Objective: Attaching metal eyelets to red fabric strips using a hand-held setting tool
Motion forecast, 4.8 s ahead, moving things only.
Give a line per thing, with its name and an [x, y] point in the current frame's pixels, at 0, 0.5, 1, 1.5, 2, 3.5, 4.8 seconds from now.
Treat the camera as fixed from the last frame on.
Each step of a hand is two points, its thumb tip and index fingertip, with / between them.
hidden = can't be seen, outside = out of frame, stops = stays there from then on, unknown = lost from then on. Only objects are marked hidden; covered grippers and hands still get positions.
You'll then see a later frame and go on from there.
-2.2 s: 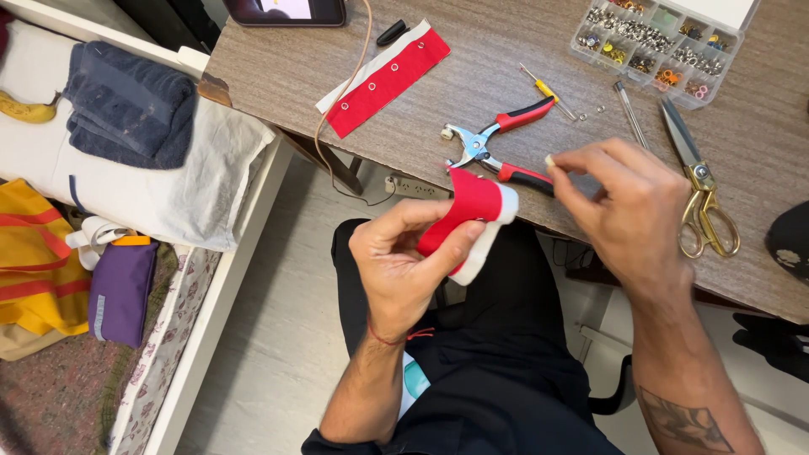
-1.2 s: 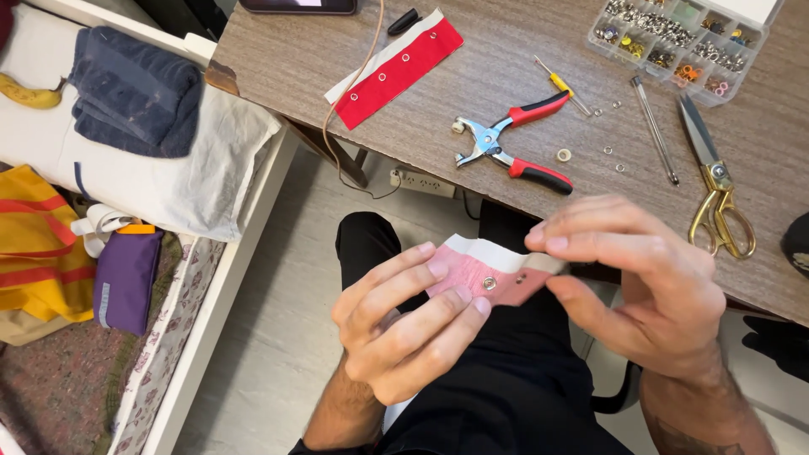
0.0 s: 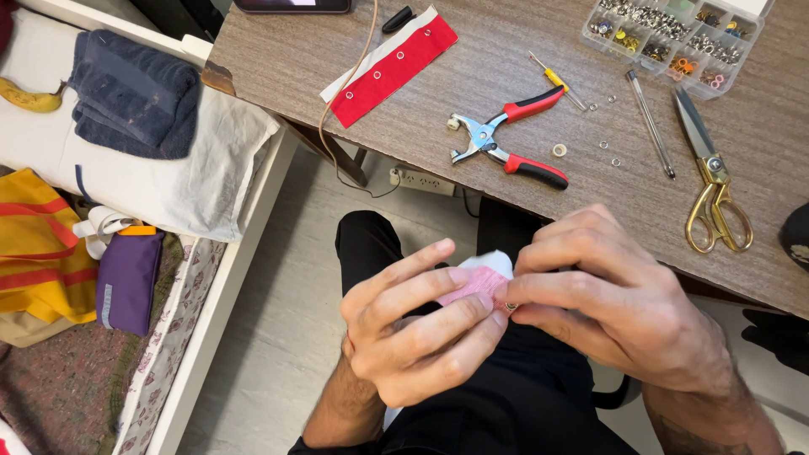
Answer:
red fabric strip with white edge: [483, 281] [493, 312] [491, 347] [492, 354] [487, 357] [488, 356] [516, 271]
small silver eyelet: [511, 305] hidden hidden hidden hidden [519, 322] [629, 199]
left hand: [499, 314]/[501, 319] [503, 330]/[505, 327] [497, 328]/[505, 322] [499, 332]/[507, 327] [497, 331]/[507, 327] [503, 318]/[498, 313] [514, 250]/[507, 246]
right hand: [516, 311]/[508, 288] [520, 330]/[508, 319] [511, 336]/[508, 336] [509, 344]/[523, 341] [513, 345]/[525, 337] [521, 319]/[551, 330] [600, 260]/[611, 260]

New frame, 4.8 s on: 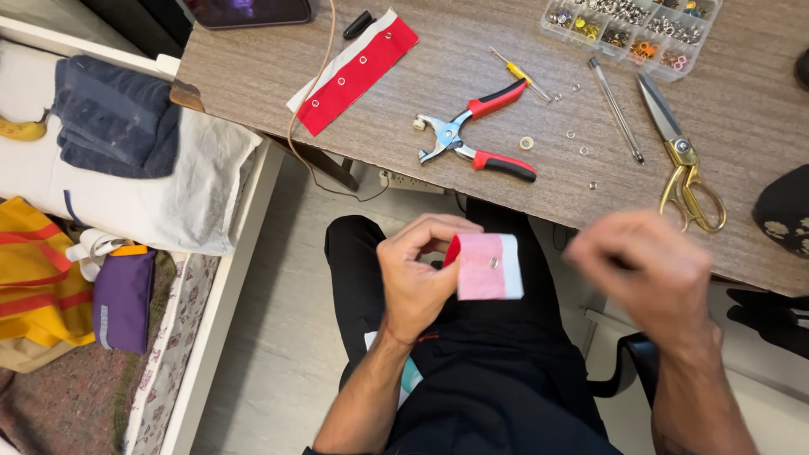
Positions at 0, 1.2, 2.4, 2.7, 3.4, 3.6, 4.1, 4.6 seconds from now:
red fabric strip with white edge: [485, 265] [533, 244] [487, 225] [482, 224] [434, 194] [392, 114] [395, 72] [377, 107]
left hand: [482, 244]/[475, 241] [527, 258]/[525, 255] [487, 249]/[465, 227] [484, 248]/[462, 226] [437, 207]/[415, 180] [390, 130]/[379, 95] [395, 111]/[403, 70] [431, 128]/[440, 91]
right hand: [571, 248]/[582, 248] [608, 216]/[610, 218] [729, 20]/[705, 25] [688, 34]/[706, 42] [728, 21]/[733, 27] [720, 28]/[706, 19] [703, 28]/[701, 28] outside

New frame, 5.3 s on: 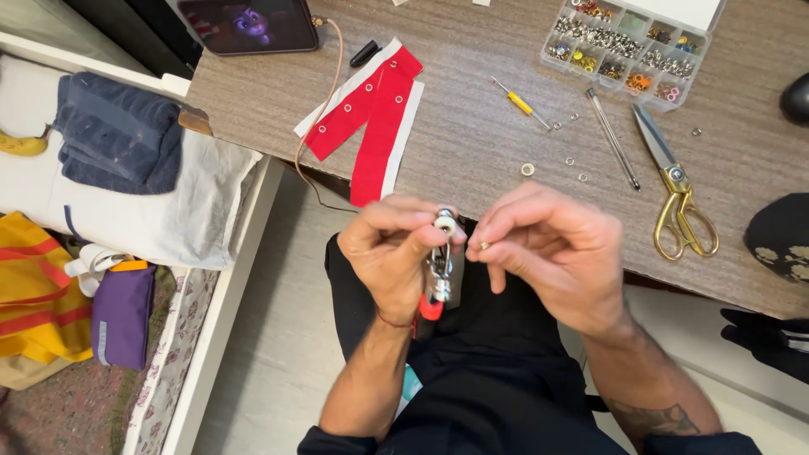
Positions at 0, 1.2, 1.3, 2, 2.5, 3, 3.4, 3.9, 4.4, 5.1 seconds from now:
red-handled eyelet setting pliers: [439, 268] [489, 303] [488, 300] [475, 306] [491, 310] [452, 284] [454, 277] [470, 288] [460, 278] [454, 266]
white plastic ring die: [527, 169] [527, 169] [527, 169] [527, 169] [527, 169] [527, 169] [527, 169] [527, 169] [527, 169] [521, 208]
small silver eyelet: [594, 212] [594, 212] [594, 212] [594, 212] [594, 212] [587, 216] [562, 242] [525, 281] hidden hidden
small silver eyelet: [484, 245] hidden hidden [474, 264] [480, 275] hidden hidden hidden hidden hidden
left hand: [443, 234]/[425, 225] [489, 292]/[484, 281] [473, 304]/[487, 287] [459, 271]/[438, 243] [476, 303]/[480, 291] [444, 296]/[446, 281] [441, 292]/[439, 278] [472, 305]/[471, 291] [460, 294]/[456, 278] [452, 284]/[452, 264]
right hand: [483, 253]/[487, 238] [503, 294]/[502, 246] [502, 298]/[489, 248] [476, 276]/[481, 224] [489, 282]/[486, 244] [571, 261]/[596, 216] [560, 256]/[564, 258] [526, 286]/[522, 279] [547, 193]/[550, 202] [525, 205]/[517, 206]

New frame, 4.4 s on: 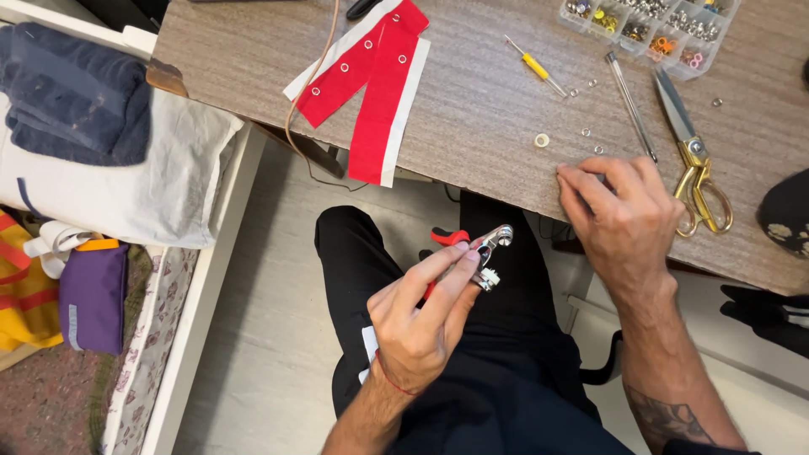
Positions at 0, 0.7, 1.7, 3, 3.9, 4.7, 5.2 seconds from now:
red-handled eyelet setting pliers: [473, 255] [466, 244] [490, 244] [496, 247] [498, 248] [507, 251] [488, 244]
white plastic ring die: [541, 140] [537, 180] [518, 232] [528, 235] [529, 235] [520, 225] [491, 217]
small silver eyelet: hidden hidden [557, 168] [534, 237] hidden [521, 226] [492, 218]
left hand: [476, 274]/[473, 256] [470, 263]/[470, 241] [488, 270]/[502, 254] [492, 269]/[505, 256] [506, 265]/[507, 257] [517, 271]/[505, 261] [515, 261]/[495, 256]
right hand: [562, 164]/[565, 174] [543, 177]/[535, 178] [516, 233]/[504, 212] [531, 245]/[541, 236] [525, 244]/[519, 218] [516, 238]/[511, 221] [520, 342]/[470, 225]

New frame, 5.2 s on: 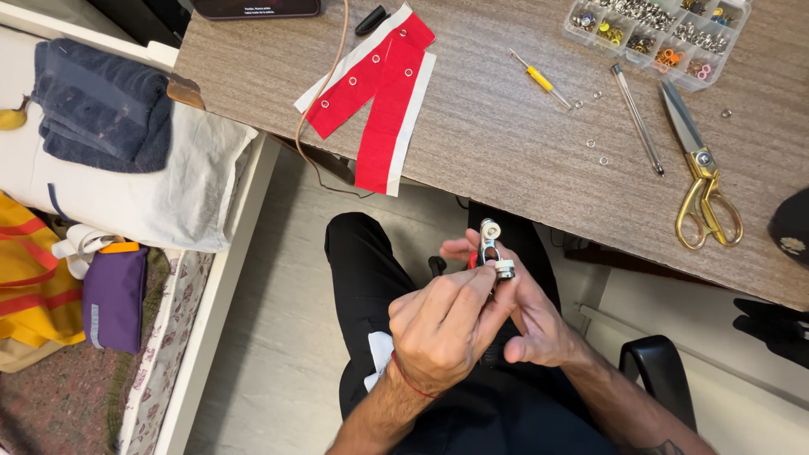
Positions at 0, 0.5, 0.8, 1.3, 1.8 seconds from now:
red-handled eyelet setting pliers: [488, 257] [499, 277] [509, 302] [513, 307] [499, 258]
white plastic ring die: [490, 230] [502, 253] [518, 278] [520, 281] [499, 233]
small silver eyelet: [490, 231] [502, 254] [518, 281] [520, 284] [500, 234]
left hand: [514, 274]/[494, 269] [530, 309]/[502, 299] [533, 346]/[507, 333] [536, 346]/[507, 332] [537, 276]/[516, 269]
right hand: [517, 354]/[472, 237] [497, 388]/[484, 251] [502, 417]/[477, 277] [485, 418]/[487, 288] [475, 315]/[482, 240]

